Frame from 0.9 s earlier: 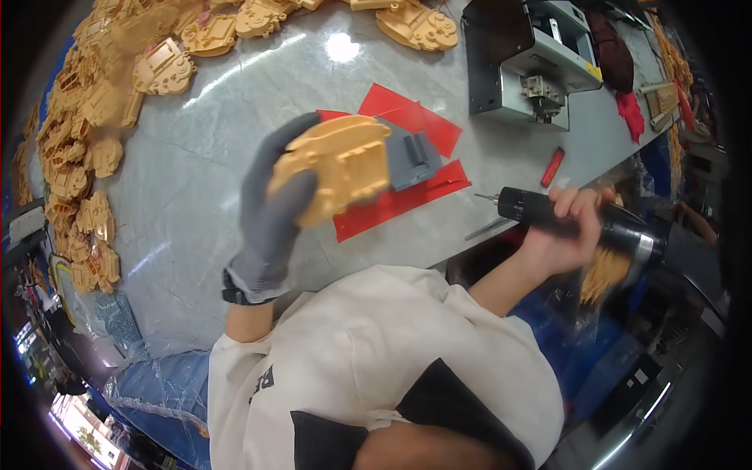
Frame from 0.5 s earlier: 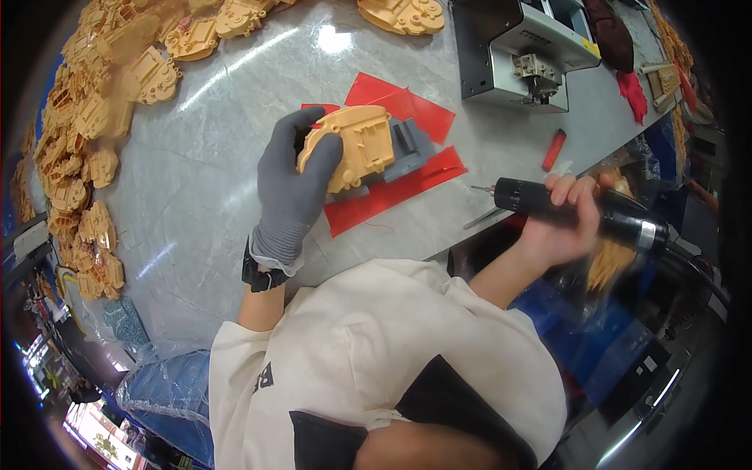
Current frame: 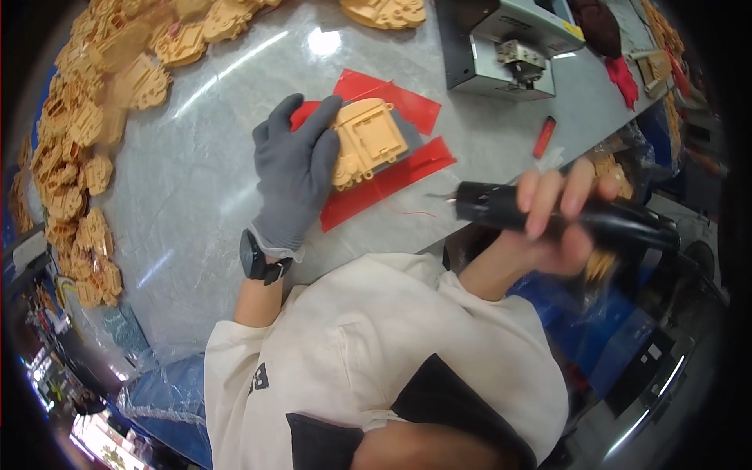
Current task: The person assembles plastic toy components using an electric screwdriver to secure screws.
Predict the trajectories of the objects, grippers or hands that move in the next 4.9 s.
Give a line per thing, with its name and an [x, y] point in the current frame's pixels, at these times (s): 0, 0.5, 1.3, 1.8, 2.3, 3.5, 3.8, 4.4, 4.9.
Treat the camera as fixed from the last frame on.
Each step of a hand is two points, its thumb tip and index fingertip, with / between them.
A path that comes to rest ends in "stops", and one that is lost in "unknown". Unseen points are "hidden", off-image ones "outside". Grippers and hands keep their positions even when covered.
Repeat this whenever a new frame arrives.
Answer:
tan plastic toy housing: [362, 143] [366, 135] [365, 141] [369, 141] [357, 145] [343, 144] [343, 143] [348, 145] [355, 143]
black electric screwdriver: [564, 216] [608, 418] [600, 421] [605, 412] [616, 272] [644, 152] [631, 108] [616, 103] [426, 214]
left hand: [326, 140]/[329, 107] [387, 156]/[382, 101] [385, 164]/[373, 109] [385, 165]/[372, 109] [367, 173]/[327, 110] [342, 181]/[308, 129] [342, 181]/[306, 130] [351, 182]/[308, 130] [367, 189]/[332, 129]
right hand: [572, 241]/[611, 185] outside unknown

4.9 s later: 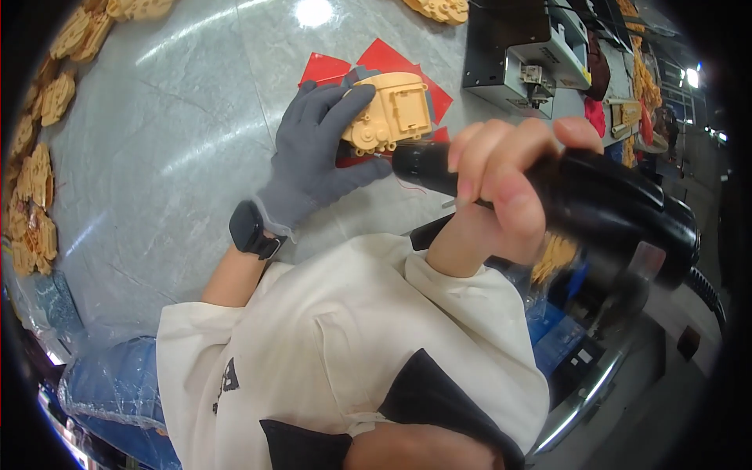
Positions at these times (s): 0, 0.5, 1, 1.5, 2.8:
black electric screwdriver: [552, 194] [496, 170] [551, 190] [605, 135] [615, 128]
left hand: [379, 163]/[371, 91] [377, 160]/[369, 88] [376, 160]/[365, 94] [370, 154]/[361, 90] [362, 156]/[346, 93]
right hand: [498, 188]/[564, 105] [437, 157]/[481, 92] [531, 187]/[572, 142] [593, 114]/[615, 106] [605, 99]/[627, 103]

